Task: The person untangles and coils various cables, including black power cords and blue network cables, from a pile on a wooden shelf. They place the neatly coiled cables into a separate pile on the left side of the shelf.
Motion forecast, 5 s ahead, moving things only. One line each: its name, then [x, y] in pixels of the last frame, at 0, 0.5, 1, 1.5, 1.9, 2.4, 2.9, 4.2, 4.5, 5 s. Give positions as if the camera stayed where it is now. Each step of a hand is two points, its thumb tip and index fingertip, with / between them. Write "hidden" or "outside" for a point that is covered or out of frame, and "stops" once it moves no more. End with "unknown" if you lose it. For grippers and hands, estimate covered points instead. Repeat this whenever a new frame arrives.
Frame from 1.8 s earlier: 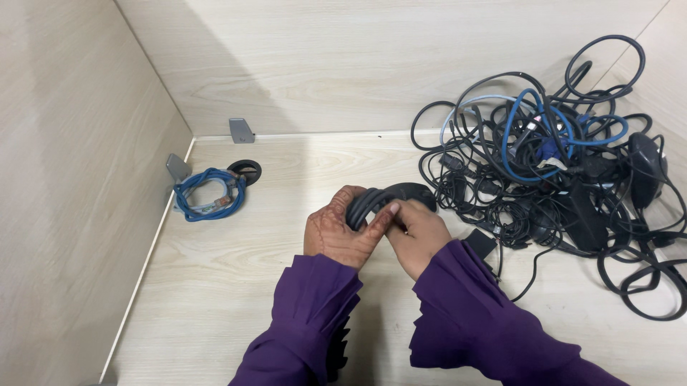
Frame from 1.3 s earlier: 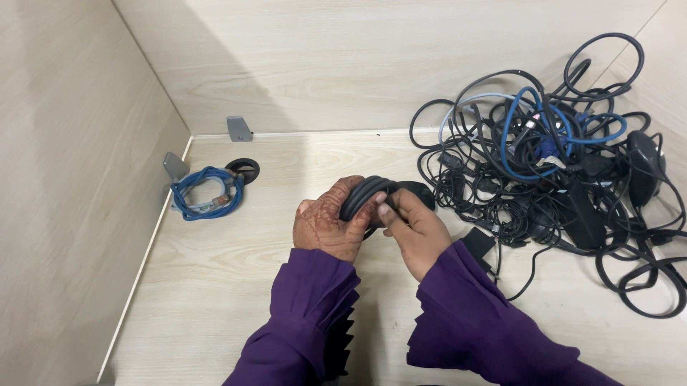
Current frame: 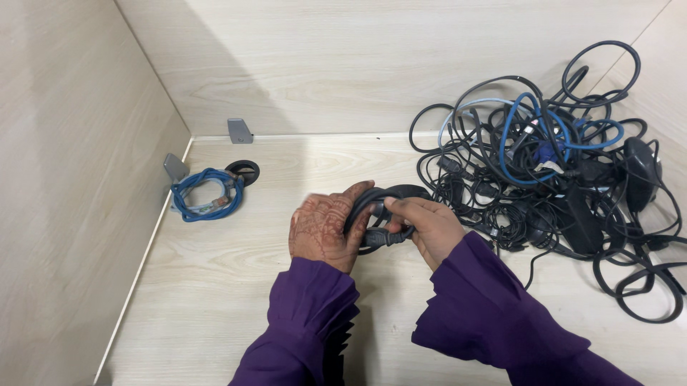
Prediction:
black power cord with three-pin plug: [378, 220] [374, 222] [379, 223] [379, 226] [388, 240] [406, 236] [381, 210] [378, 213] [372, 211] [375, 206]
left hand: [372, 211]/[368, 186] [368, 214]/[359, 180] [382, 219]/[386, 180] [382, 216]/[382, 190] [389, 227]/[396, 190] [404, 208]/[413, 185] [365, 176]/[370, 162] [373, 194]/[364, 192] [361, 183]/[359, 184] [353, 190]/[358, 205]
right hand: [393, 200]/[387, 213] [384, 199]/[397, 220] [377, 218]/[390, 205] [387, 208]/[400, 196] [395, 210]/[396, 208] [456, 179]/[409, 195] [428, 192]/[392, 190] [390, 230]/[382, 219] [375, 242]/[374, 221] [371, 223]/[387, 197]

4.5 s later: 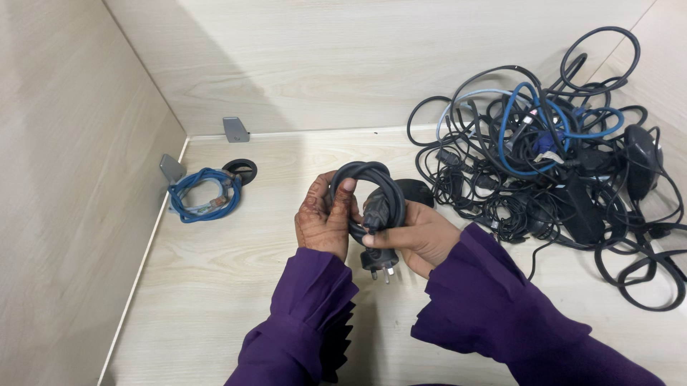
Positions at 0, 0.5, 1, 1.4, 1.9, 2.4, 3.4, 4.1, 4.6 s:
black power cord with three-pin plug: [368, 206] [370, 201] [366, 220] [370, 226] [372, 221] [376, 224] [376, 229] [370, 230] [375, 243]
left hand: [356, 178]/[354, 179] [348, 186]/[354, 200] [359, 211]/[352, 162] [367, 188]/[364, 195] [378, 193]/[366, 199] [388, 205]/[371, 194] [367, 190]/[370, 204] [367, 197]/[363, 201] [406, 240]/[380, 213]
right hand: [371, 237]/[370, 216] [366, 219]/[382, 191] [368, 232]/[371, 186] [375, 237]/[373, 196] [377, 207]/[381, 183] [402, 175]/[382, 191] [379, 195]/[381, 184] [394, 177]/[376, 201] [370, 192]/[378, 201]

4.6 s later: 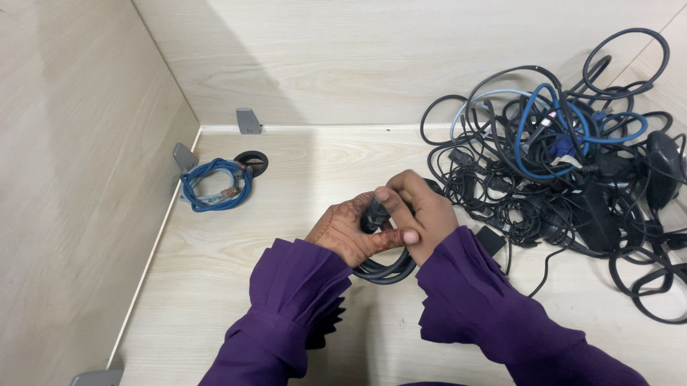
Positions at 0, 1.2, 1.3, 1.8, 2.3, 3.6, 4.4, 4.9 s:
black power cord with three-pin plug: [384, 241] [379, 234] [378, 235] [319, 234] [246, 248] [218, 208] [201, 211] [204, 206]
left hand: [416, 240]/[389, 211] [375, 190]/[375, 212] [374, 190]/[379, 212] [287, 193]/[314, 207] [207, 210]/[248, 220] [234, 240]/[202, 218] [217, 235]/[180, 214] [230, 240]/[191, 220]
right hand: [381, 190]/[389, 200] [392, 191]/[386, 197] [383, 195]/[382, 198] [326, 262]/[335, 203] [257, 289]/[258, 210] [234, 240]/[231, 175] [234, 247]/[221, 183] [251, 256]/[236, 201]

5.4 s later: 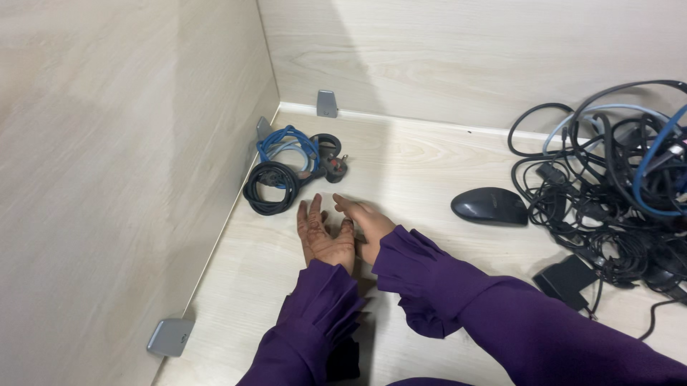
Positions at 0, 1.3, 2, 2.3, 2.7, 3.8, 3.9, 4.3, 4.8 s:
black VGA cable with blue connectors: [657, 161] [657, 161] [657, 161] [657, 161] [652, 171] [641, 177] [631, 188] [606, 205] [592, 202]
left hand: [350, 221]/[318, 195] [589, 266]/[577, 223] [686, 273]/[658, 229] [681, 237]/[658, 189] [684, 199]/[657, 154] [615, 207]/[626, 198] [582, 215]/[596, 211] [577, 221]/[579, 229] [589, 246]/[558, 232]
right hand: [356, 244]/[336, 196] [565, 277]/[574, 230] [649, 270]/[644, 225] outside outside outside outside outside outside

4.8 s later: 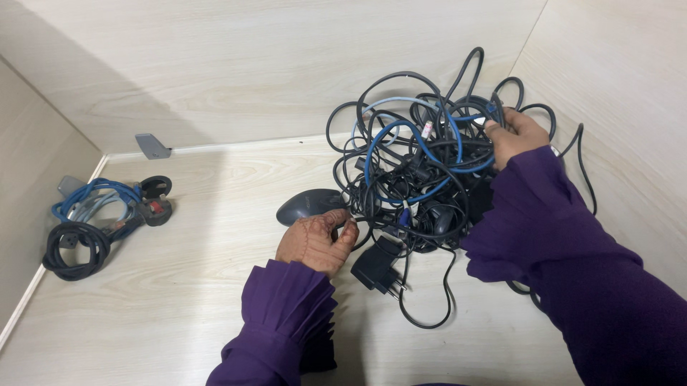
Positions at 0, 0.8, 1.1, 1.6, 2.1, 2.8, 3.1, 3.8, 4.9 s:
black VGA cable with blue connectors: [413, 177] [410, 159] [380, 162] [365, 177] [366, 188] [359, 208] [331, 219] [304, 226] [239, 228]
left hand: [355, 223]/[347, 216] [333, 148]/[359, 144] [334, 137]/[348, 135] [343, 180]/[351, 172] [344, 187]/[335, 170] [326, 209]/[324, 180] [292, 226]/[301, 193] [289, 220]/[301, 217] [205, 172]/[234, 188]
right hand: [490, 126]/[499, 116] [436, 140]/[428, 109] [397, 169]/[384, 140] [357, 217]/[349, 193] [458, 130]/[455, 111] [390, 164]/[383, 146] [369, 186]/[368, 157] [329, 192]/[346, 164] [249, 282]/[247, 246]

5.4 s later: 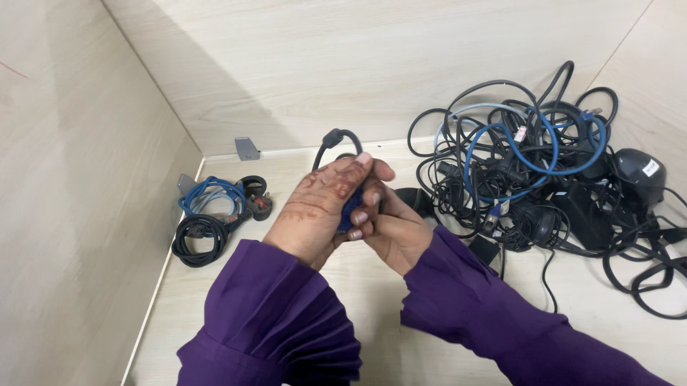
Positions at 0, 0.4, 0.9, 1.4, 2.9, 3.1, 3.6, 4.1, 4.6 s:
black VGA cable with blue connectors: [349, 193] [356, 187] [366, 182] [387, 183] [354, 228] [350, 236] [360, 248] [385, 235] [394, 239]
left hand: [364, 156]/[385, 181] [311, 122]/[335, 132] [351, 163]/[366, 173] [386, 201]/[400, 233] [343, 190]/[359, 185] [354, 199]/[362, 194] [368, 228]/[377, 230] [377, 216]/[402, 246] [392, 204]/[409, 238]
right hand: [364, 218]/[360, 192] [406, 182]/[394, 183] [400, 194]/[383, 184] [411, 166]/[392, 158] [356, 262]/[354, 259] [365, 282]/[370, 278] [385, 270]/[396, 264] [387, 235]/[402, 218] [402, 200]/[402, 206]

